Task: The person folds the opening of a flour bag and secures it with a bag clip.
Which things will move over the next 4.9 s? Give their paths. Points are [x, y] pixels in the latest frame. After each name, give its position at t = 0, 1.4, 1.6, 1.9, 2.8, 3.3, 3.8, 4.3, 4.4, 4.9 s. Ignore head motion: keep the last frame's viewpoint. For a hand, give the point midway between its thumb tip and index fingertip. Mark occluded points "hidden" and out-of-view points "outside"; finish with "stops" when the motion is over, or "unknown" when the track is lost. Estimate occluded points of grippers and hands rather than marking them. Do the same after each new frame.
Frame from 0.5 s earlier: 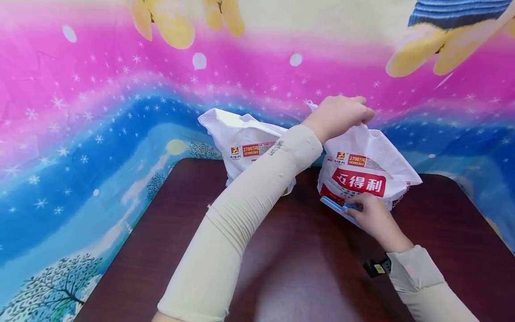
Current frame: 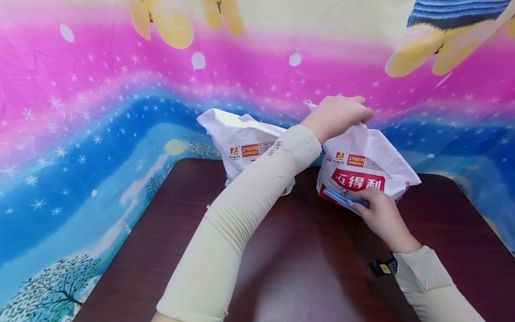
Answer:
blue bag clip: [344, 201] [366, 187] [375, 184] [382, 182] [396, 172] [405, 165] [410, 161] [410, 158] stops
right hand: [353, 201] [374, 190] [380, 186] [389, 183] [407, 173] [421, 168] [425, 165] [425, 161] stops

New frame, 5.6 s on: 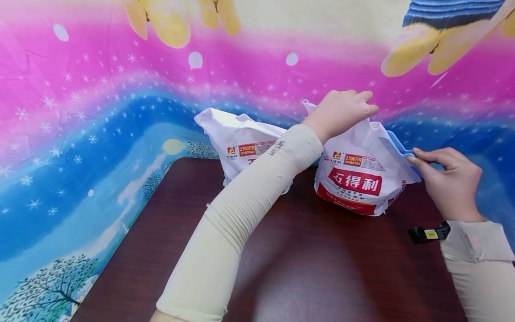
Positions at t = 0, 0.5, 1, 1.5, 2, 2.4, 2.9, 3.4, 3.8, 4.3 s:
blue bag clip: [404, 150] [397, 149] [392, 148] [392, 149] [393, 149] [392, 150] [393, 150] [396, 151] stops
right hand: [417, 154] [410, 152] [407, 150] [406, 150] [407, 149] [406, 149] [406, 150] [407, 151] stops

